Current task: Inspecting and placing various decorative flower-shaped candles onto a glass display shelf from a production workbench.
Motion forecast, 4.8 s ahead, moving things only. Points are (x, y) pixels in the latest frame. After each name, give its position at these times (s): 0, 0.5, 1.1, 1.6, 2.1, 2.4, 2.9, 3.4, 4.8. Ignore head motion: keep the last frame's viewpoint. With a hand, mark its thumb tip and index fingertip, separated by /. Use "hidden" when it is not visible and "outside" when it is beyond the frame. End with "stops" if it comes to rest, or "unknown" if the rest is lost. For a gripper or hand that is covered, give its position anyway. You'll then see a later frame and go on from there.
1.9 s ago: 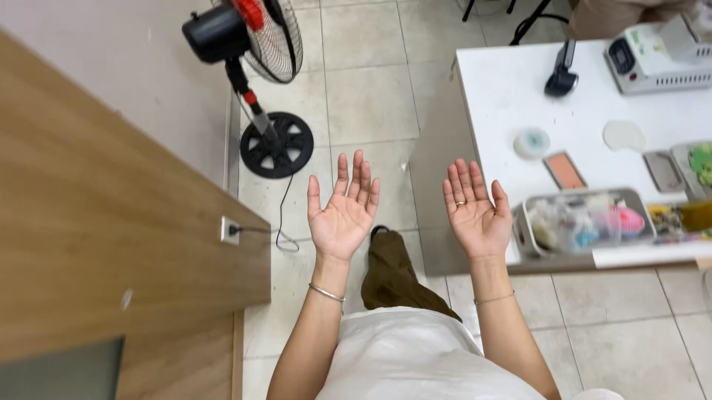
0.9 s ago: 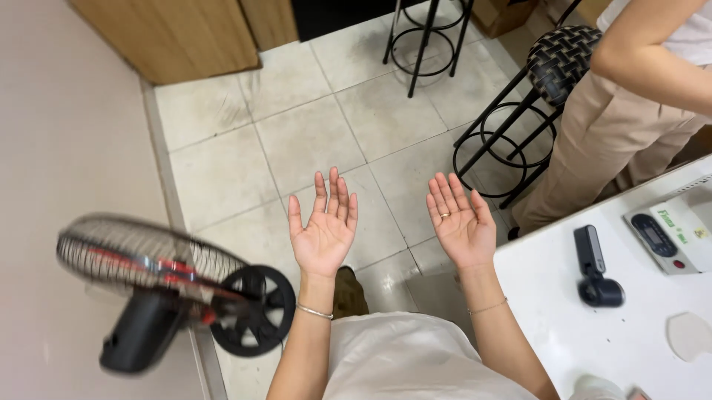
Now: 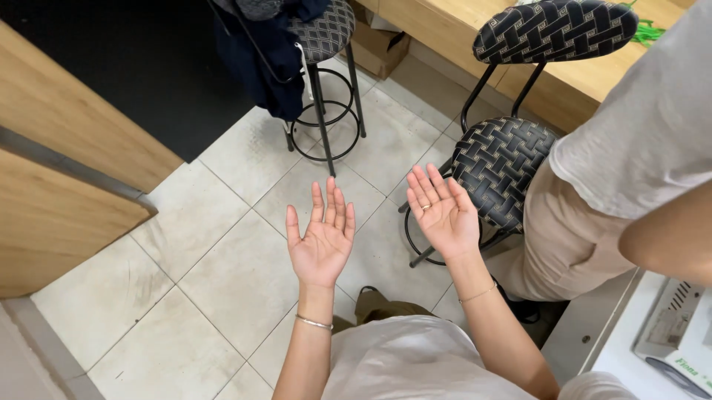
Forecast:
round cream peony candle: hidden outside outside outside outside outside outside outside (451, 22)
left hand: (289, 208)/(315, 186) (310, 57)/(333, 42) outside outside outside outside outside outside (462, 19)/(450, 45)
right hand: (451, 180)/(430, 165) (446, 82)/(433, 70) outside outside outside outside outside outside (441, 20)/(446, 16)

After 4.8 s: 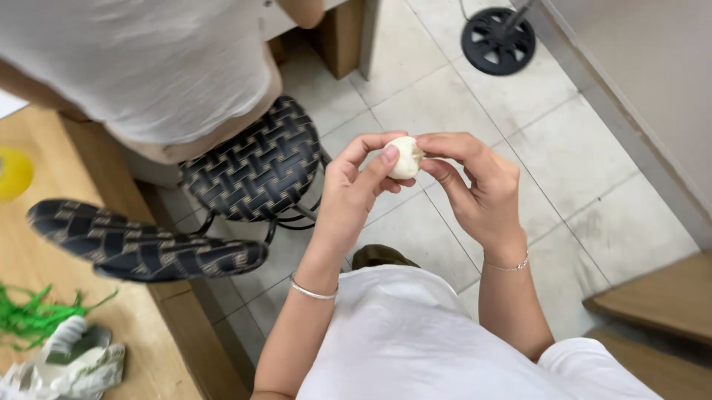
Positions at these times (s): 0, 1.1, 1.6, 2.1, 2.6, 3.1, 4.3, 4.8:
round cream peony candle: (404, 158) outside outside outside outside outside outside outside
left hand: (391, 150)/(405, 141) outside outside outside outside outside outside outside
right hand: (421, 158)/(426, 144) outside outside outside outside outside outside outside

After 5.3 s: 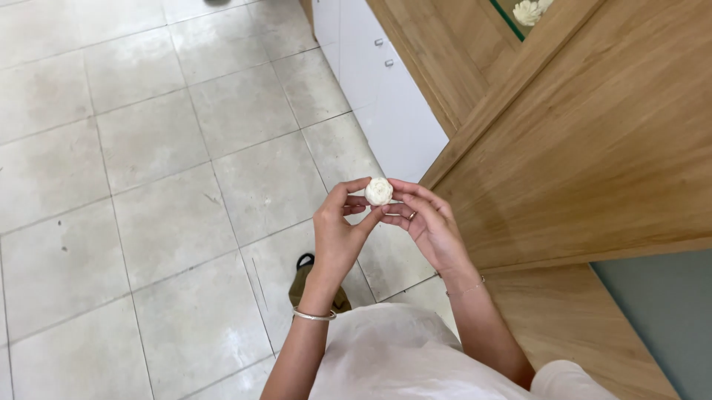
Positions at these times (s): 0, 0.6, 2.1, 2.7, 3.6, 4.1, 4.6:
round cream peony candle: (378, 191) (331, 47) outside outside outside hidden hidden
left hand: (385, 207)/(369, 181) (332, 51)/(329, 22) outside outside (428, 29)/(433, 40) (409, 194)/(416, 207) (488, 379)/(502, 399)
right hand: (409, 195)/(390, 182) (358, 49)/(345, 46) outside outside (407, 76)/(420, 78) (368, 228)/(383, 229) outside

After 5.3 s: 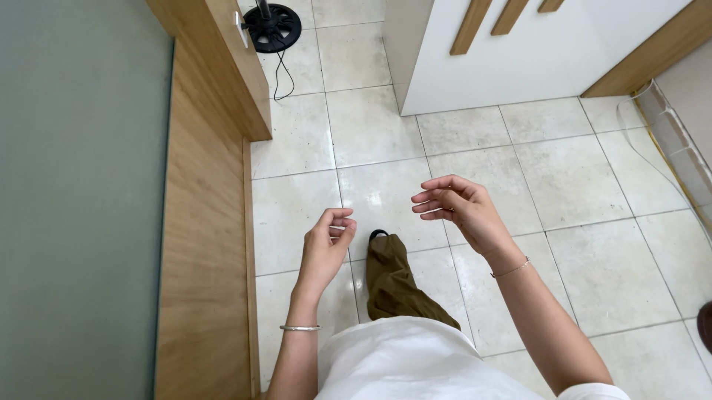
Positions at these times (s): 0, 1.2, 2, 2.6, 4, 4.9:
left hand: (353, 225)/(351, 213) outside outside outside outside outside
right hand: (439, 191)/(424, 186) outside outside outside outside outside

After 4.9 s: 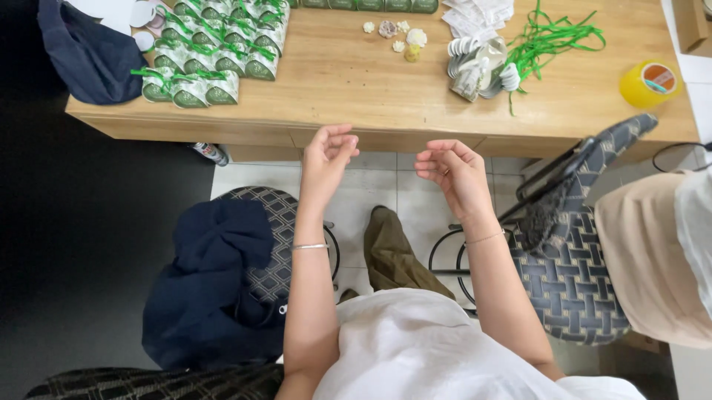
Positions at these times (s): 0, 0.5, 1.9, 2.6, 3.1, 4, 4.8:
small white flower candle: (368, 27) (368, 27) (367, 33) outside (667, 136) outside outside
left hand: (353, 141)/(350, 127) (358, 53)/(346, 41) (373, 44)/(367, 32) outside (640, 153)/(691, 128) outside outside
right hand: (441, 151)/(430, 145) (410, 30)/(403, 29) (418, 46)/(413, 47) (477, 3)/outside (623, 177)/(661, 175) outside outside

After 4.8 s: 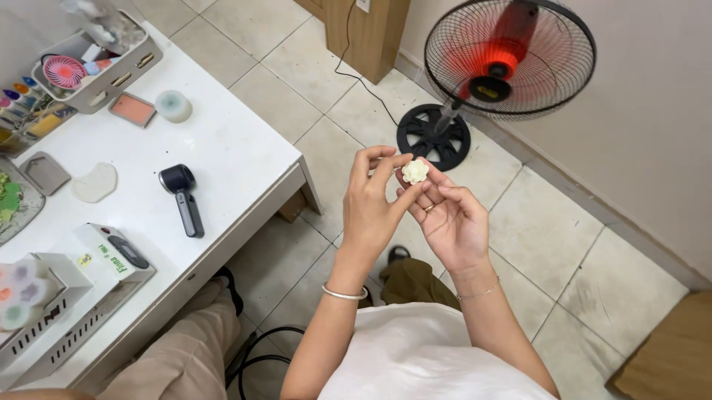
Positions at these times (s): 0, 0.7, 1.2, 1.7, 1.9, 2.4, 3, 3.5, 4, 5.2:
small white flower candle: (415, 171) outside outside outside outside outside outside outside outside outside
left hand: (425, 184)/(408, 160) outside outside outside outside outside outside outside outside outside
right hand: (445, 187)/(418, 159) outside outside outside outside outside outside outside outside outside

